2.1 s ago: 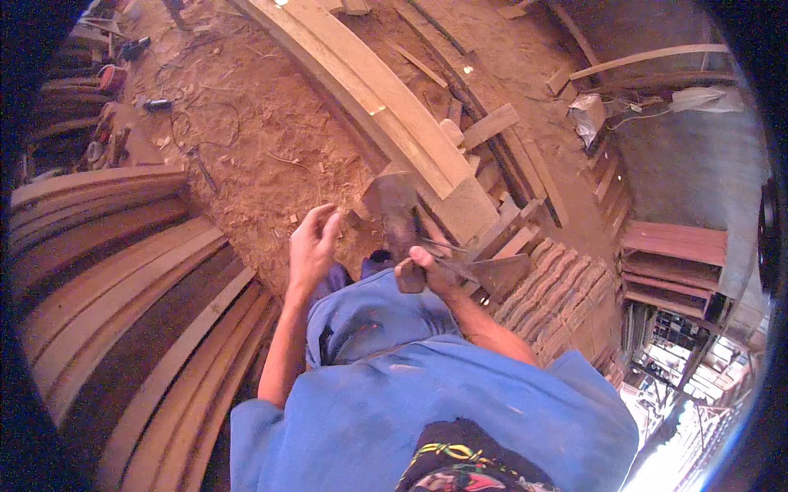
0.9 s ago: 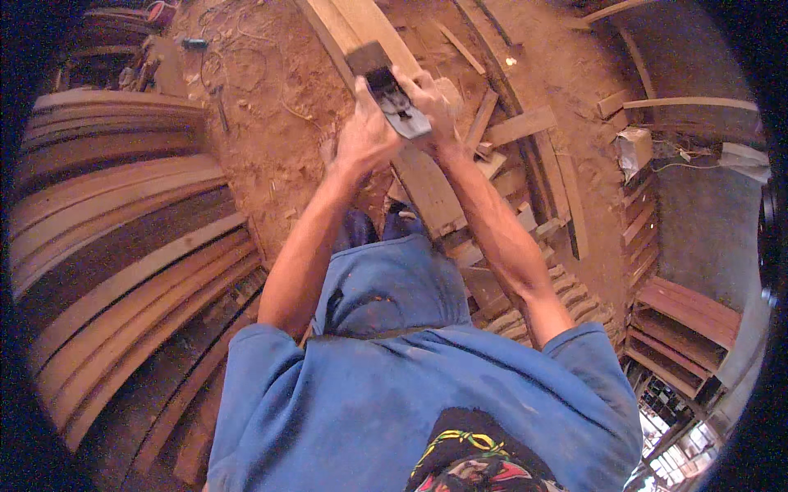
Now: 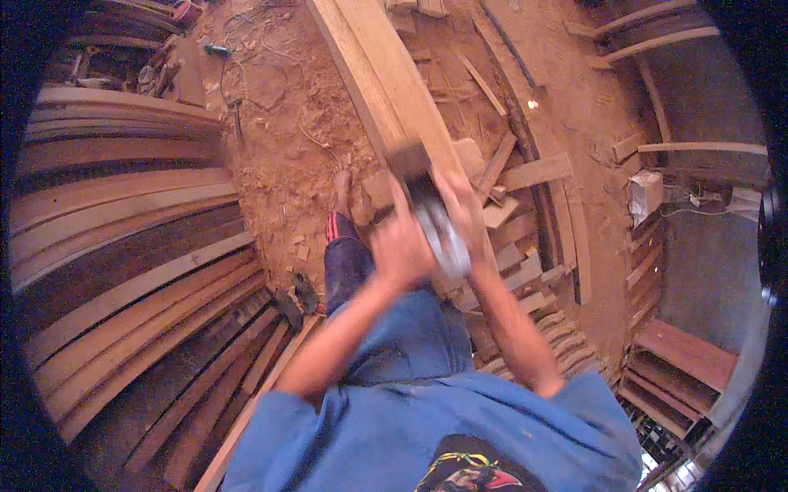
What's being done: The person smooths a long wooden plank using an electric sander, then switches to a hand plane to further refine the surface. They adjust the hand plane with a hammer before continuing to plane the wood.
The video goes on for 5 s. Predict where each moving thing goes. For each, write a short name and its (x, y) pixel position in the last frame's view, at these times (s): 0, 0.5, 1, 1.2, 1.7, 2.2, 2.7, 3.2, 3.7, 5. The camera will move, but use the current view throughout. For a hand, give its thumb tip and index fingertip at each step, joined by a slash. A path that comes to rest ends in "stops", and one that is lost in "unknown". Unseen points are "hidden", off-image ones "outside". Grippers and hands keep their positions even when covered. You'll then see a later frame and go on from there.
wooden hand plane: (426, 204) outside (416, 182) (362, 69) (365, 78) outside (403, 146) outside outside outside
left hand: (419, 216)/(380, 171) (321, 2)/outside (408, 205)/(375, 159) (351, 91)/(326, 58) (358, 98)/(330, 65) outside (394, 163)/(361, 122) outside outside outside
right hand: (431, 204)/(435, 165) (327, 4)/outside (426, 182)/(422, 142) (380, 78)/(375, 46) (379, 84)/(375, 50) outside (409, 145)/(407, 102) outside outside outside

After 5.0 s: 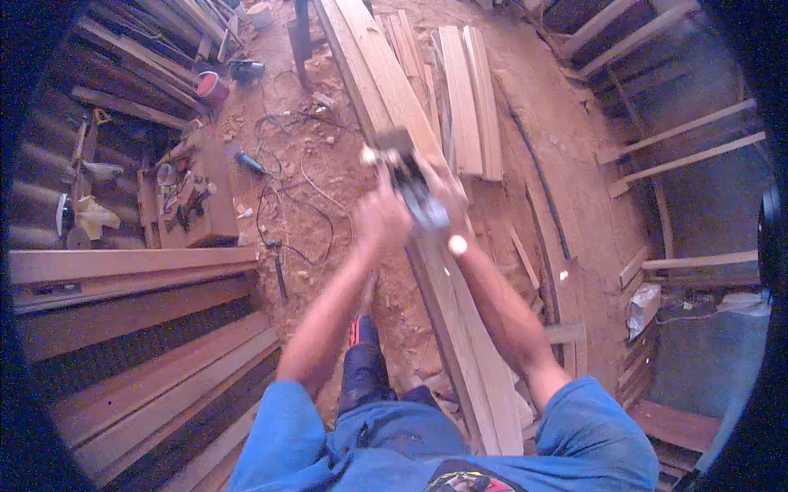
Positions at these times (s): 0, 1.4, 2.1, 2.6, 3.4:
wooden hand plane: (409, 178) (427, 223) (339, 14) (386, 120) (338, 17)
left hand: (402, 198)/(377, 161) (426, 247)/(394, 208) (339, 20)/(319, 10) (390, 147)/(354, 108) (332, 30)/(317, 16)
right hand: (415, 189)/(419, 155) (424, 236)/(438, 190) (339, 28)/(350, 7) (390, 134)/(397, 98) (341, 25)/(349, 4)

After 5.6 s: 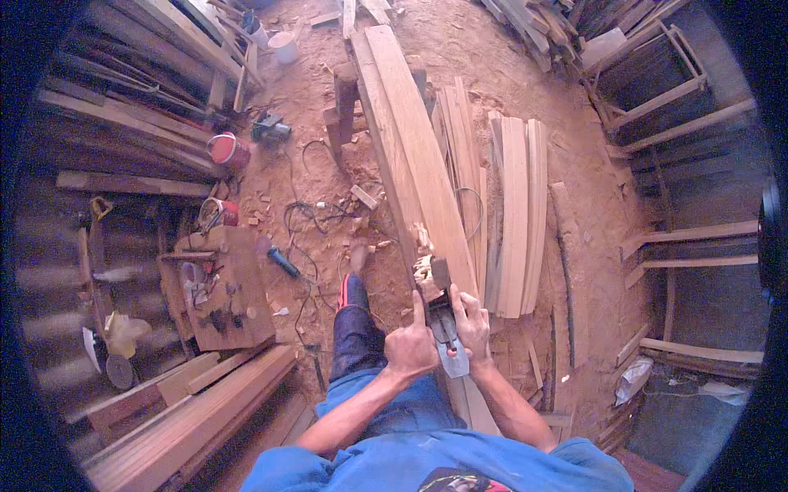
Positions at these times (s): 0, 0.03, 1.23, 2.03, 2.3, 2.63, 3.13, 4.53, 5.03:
wooden hand plane: (440, 310) (437, 305) (409, 188) (353, 20) (383, 102) (384, 103) (345, 1) (366, 58) (367, 47)
left hand: (442, 336)/(409, 293) (436, 326)/(406, 282) (401, 210)/(377, 166) (349, 27)/(335, 15) (372, 115)/(355, 87) (369, 115)/(354, 86) (343, 7)/(323, 0) (361, 74)/(343, 53) (350, 49)/(342, 32)
right hand: (447, 321)/(456, 285) (445, 312)/(453, 274) (416, 197)/(423, 159) (352, 27)/(361, 8) (398, 110)/(398, 79) (389, 94)/(389, 67) (343, 3)/outside (376, 69)/(378, 43) (376, 44)/(372, 22)

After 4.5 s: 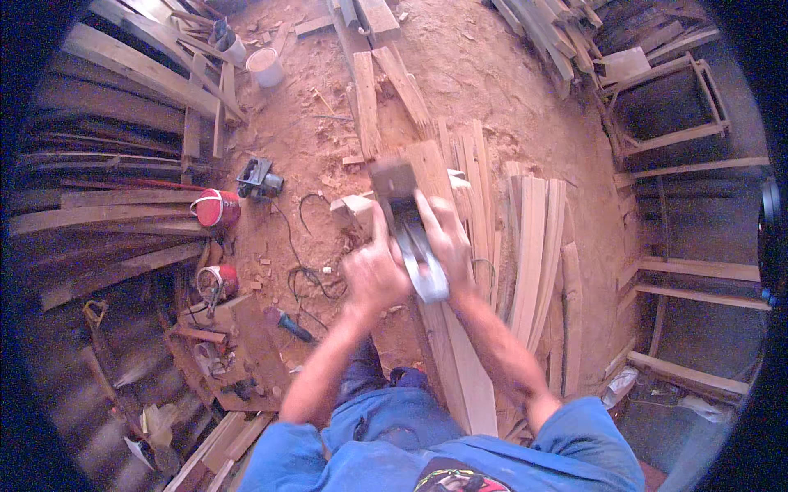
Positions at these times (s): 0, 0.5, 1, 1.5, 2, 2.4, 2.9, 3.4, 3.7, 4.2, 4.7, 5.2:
wooden hand plane: (406, 224) (401, 182) (380, 135) (425, 289) (345, 82) (290, 236) (310, 192) (357, 180) (361, 162) hidden hidden hidden
left hand: (400, 248)/(370, 205) (378, 188)/(361, 150) (375, 163)/(341, 124) (417, 305)/(389, 255) (355, 122)/(306, 70) (320, 279)/(300, 251) (334, 201)/(312, 200) (376, 184)/(356, 183) (355, 185)/(343, 185) (299, 256)/(289, 249) (432, 354)/(436, 321) (447, 425)/(463, 399)
right hand: (419, 238)/(423, 195) (414, 175)/(408, 138) (395, 144)/(387, 106) (440, 283)/(439, 250) (354, 89)/(338, 64) (333, 241)/(326, 198) (394, 197)/(429, 156) (390, 202)/(433, 170) (387, 195)/(423, 161) (383, 221)/(422, 187) (419, 463)/(423, 461) (346, 486)/(343, 482)

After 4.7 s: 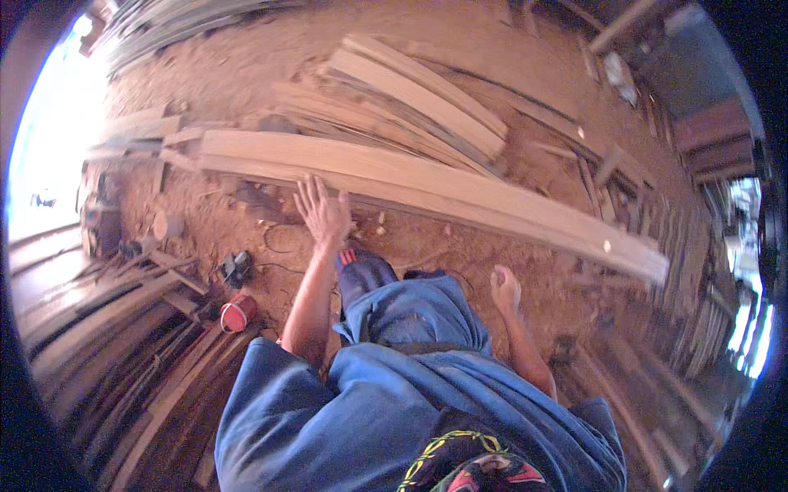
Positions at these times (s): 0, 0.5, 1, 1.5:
left hand: (343, 193)/(311, 177) (437, 220)/(407, 190) (520, 251)/(507, 222) (512, 240)/(490, 236)
right hand: (493, 277)/(496, 273) (500, 365)/(496, 365) (551, 336)/(548, 333) (637, 275)/(632, 275)

